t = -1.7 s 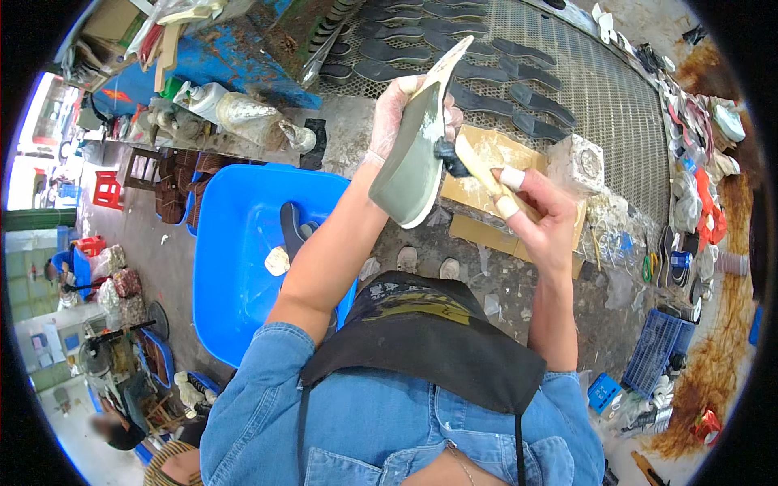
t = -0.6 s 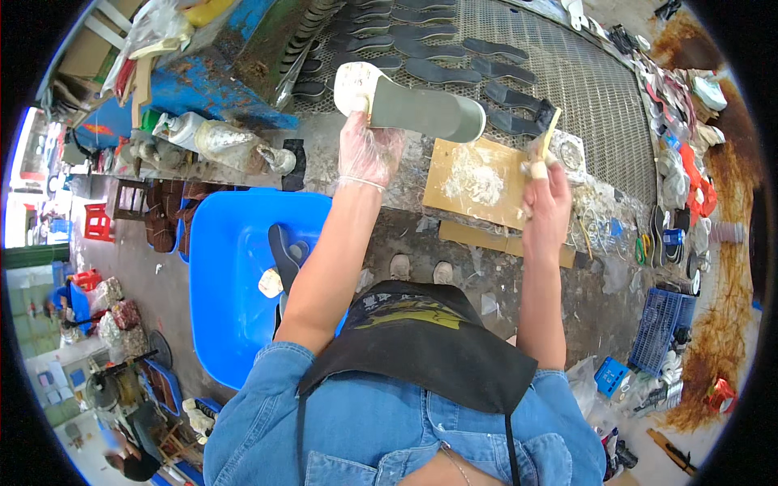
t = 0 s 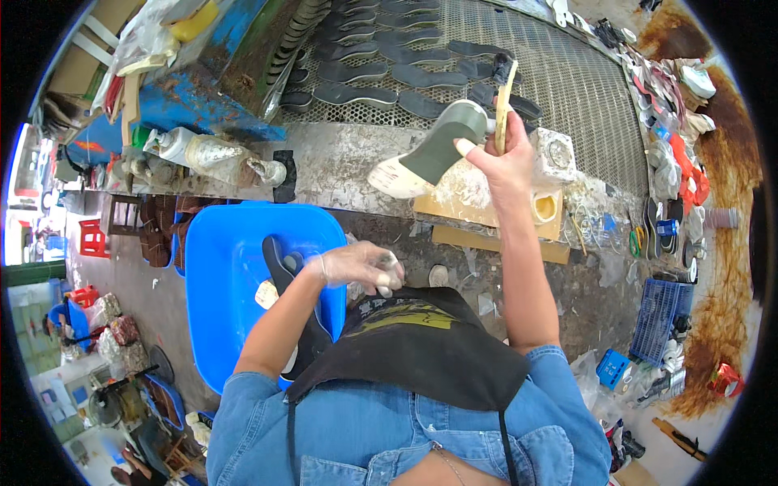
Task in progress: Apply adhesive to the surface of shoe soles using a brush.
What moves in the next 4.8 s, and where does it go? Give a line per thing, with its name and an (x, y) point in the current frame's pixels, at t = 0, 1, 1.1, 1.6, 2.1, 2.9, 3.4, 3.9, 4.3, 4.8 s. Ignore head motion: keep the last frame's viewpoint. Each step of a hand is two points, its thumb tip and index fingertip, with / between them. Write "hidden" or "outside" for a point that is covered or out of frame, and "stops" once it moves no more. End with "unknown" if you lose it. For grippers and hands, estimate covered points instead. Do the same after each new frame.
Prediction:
wooden-handled glue brush: (503, 103) (543, 193) (572, 214) (544, 232) (511, 126) (506, 146) (490, 164) (449, 235) (464, 148) (483, 146)
black, green and white wedge sole: (432, 152) (417, 177) (402, 178) (415, 177) (434, 189) (420, 156) (405, 132) (393, 116) (407, 140) (402, 142)
left hand: (392, 267)/(399, 257) (402, 162)/(408, 141) (391, 156)/(396, 143) (404, 147)/(413, 142) (425, 166)/(442, 142) (431, 114)/(434, 99) (419, 89)/(423, 91) (392, 69)/(408, 78) (393, 110)/(409, 85) (383, 108)/(407, 93)
right hand: (460, 143)/(491, 101) (547, 225)/(549, 210) (567, 234)/(574, 224) (550, 249)/(556, 239) (527, 156)/(527, 132) (519, 179)/(526, 154) (506, 187)/(507, 166) (485, 233)/(478, 208) (490, 182)/(495, 153) (498, 186)/(507, 159)

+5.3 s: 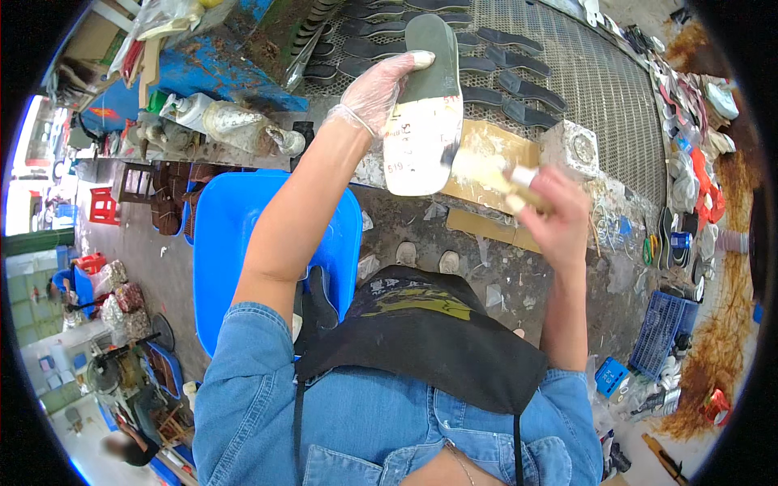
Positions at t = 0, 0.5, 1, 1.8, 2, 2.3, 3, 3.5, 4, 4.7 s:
wooden-handled glue brush: (496, 179) (518, 196) (506, 176) (488, 147) (493, 159) (486, 134) (514, 142) (572, 139) (569, 223) (559, 173)
black, green and white wedge sole: (425, 107) (434, 71) (465, 173) (443, 178) (444, 174) (450, 183) (447, 183) (465, 189) (459, 157) (497, 138)
left hand: (427, 59)/(445, 65) (413, 61)/(411, 44) (448, 202)/(460, 201) (449, 165)/(456, 160) (452, 164)/(458, 159) (458, 169)/(465, 168) (454, 174)/(462, 170) (470, 174)/(471, 166) (458, 147)/(463, 145) (498, 127)/(503, 122)
right hand: (512, 204)/(511, 177) (528, 218)/(527, 196) (492, 136)/(486, 135) (508, 172)/(512, 152) (510, 182)/(512, 164) (504, 163)/(508, 146) (531, 169)/(535, 151) (576, 166)/(582, 153) (573, 237)/(580, 230) (578, 197)/(579, 173)

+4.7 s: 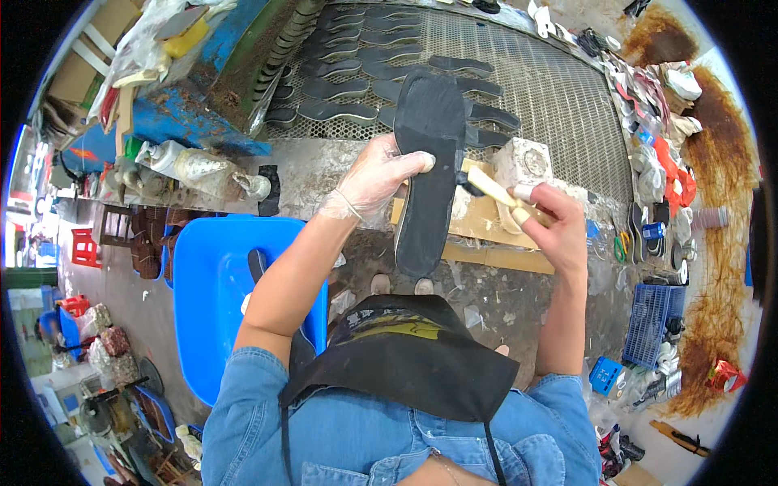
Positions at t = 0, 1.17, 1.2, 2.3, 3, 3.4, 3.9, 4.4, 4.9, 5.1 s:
wooden-handled glue brush: (496, 192) (451, 145) (454, 144) (451, 150) (465, 165) (496, 180) (505, 146) (508, 96) (462, 120) (466, 120)
black, green and white wedge sole: (429, 170) (369, 141) (371, 141) (392, 200) (398, 182) (413, 167) (416, 91) (452, 32) (448, 55) (448, 46)
left hand: (427, 160)/(434, 154) (356, 133)/(352, 120) (357, 138)/(360, 125) (396, 169)/(384, 147) (399, 123)/(398, 121) (411, 104)/(409, 104) (428, 46)/(421, 42) (479, 33)/(480, 33) (471, 56)/(473, 51) (464, 43)/(462, 35)
right hand: (518, 211)/(516, 188) (440, 170)/(447, 154) (441, 167)/(449, 150) (464, 170)/(468, 153) (484, 196)/(485, 175) (517, 204)/(508, 183) (527, 153)/(520, 135) (514, 107)/(516, 95) (470, 127)/(473, 120) (471, 128)/(474, 121)

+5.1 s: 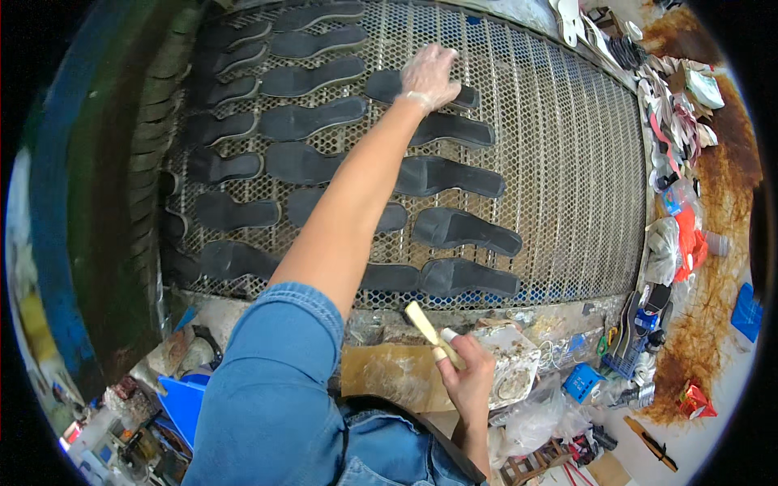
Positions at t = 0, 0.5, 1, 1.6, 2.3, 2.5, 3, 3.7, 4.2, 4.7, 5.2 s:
wooden-handled glue brush: (432, 333) (398, 390) (336, 439) (376, 457) (455, 467) (429, 439) (486, 419) outside outside outside (500, 452)
black, green and white wedge sole: (244, 428) (244, 428) (246, 416) (240, 451) (379, 481) (361, 452) (356, 456) outside outside outside (324, 475)
left hand: (449, 84)/(447, 66) (277, 377)/(276, 364) (260, 429)/(267, 429) (222, 480)/(210, 461) outside/(335, 476) (332, 483)/(333, 460) (348, 474)/(346, 455) outside outside outside outside
right hand: (436, 355)/(444, 338) (413, 406)/(415, 391) (353, 448)/(345, 437) (356, 466)/(363, 449) (425, 485)/(425, 457) (423, 454)/(420, 438) (491, 429)/(498, 422) outside outside outside (488, 465)/(499, 453)

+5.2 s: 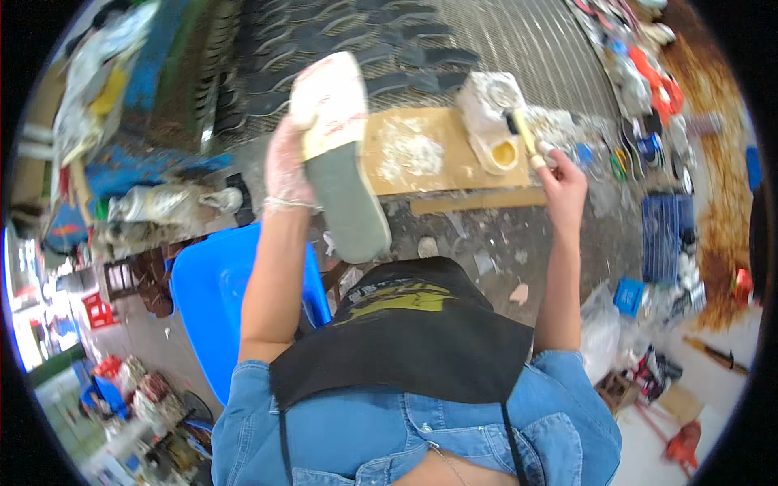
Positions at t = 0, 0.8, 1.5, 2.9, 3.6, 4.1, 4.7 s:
wooden-handled glue brush: (528, 140) (472, 85) (433, 125) (416, 123) (396, 134) (431, 129) (391, 113)
black, green and white wedge sole: (338, 152) (381, 151) (348, 130) (335, 131) (325, 130) (317, 115) (317, 126)
left hand: (304, 114)/(329, 96) (359, 109)/(375, 88) (312, 81)/(333, 64) (298, 71)/(328, 62) (300, 69)/(323, 65) (268, 74)/(292, 64) (272, 72)/(306, 56)
right hand: (528, 169)/(532, 155) (490, 113)/(489, 89) (454, 154)/(447, 125) (440, 151)/(431, 120) (422, 155)/(412, 127) (451, 156)/(445, 127) (423, 140)/(415, 110)

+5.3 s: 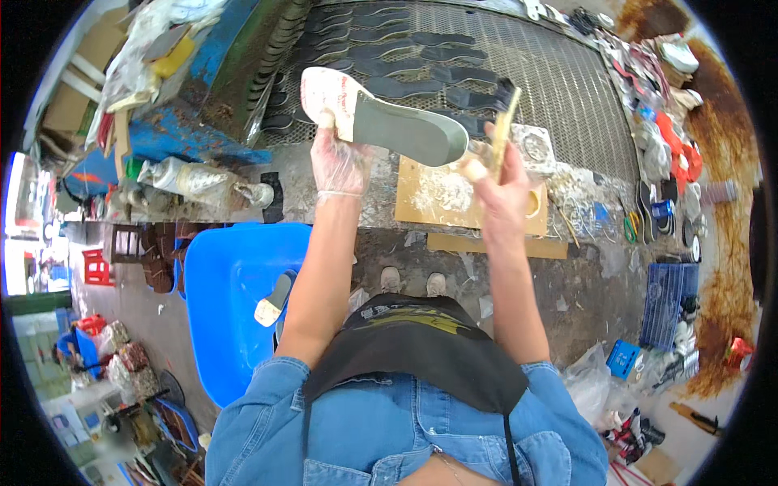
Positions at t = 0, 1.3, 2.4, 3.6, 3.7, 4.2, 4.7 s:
wooden-handled glue brush: (502, 131) (472, 133) (531, 213) (493, 139) (486, 162) (498, 146) (487, 152)
black, green and white wedge sole: (383, 122) (403, 154) (402, 159) (423, 167) (421, 165) (415, 153) (408, 142)
left hand: (322, 110)/(333, 91) (373, 177)/(369, 155) (389, 142)/(401, 139) (404, 143)/(433, 142) (400, 136)/(430, 137) (416, 122)/(422, 123) (411, 105)/(420, 111)
right hand: (465, 158)/(488, 129) (492, 154)/(488, 129) (539, 233)/(544, 222) (505, 170)/(511, 144) (498, 189)/(502, 164) (510, 181)/(514, 153) (507, 180)/(510, 158)

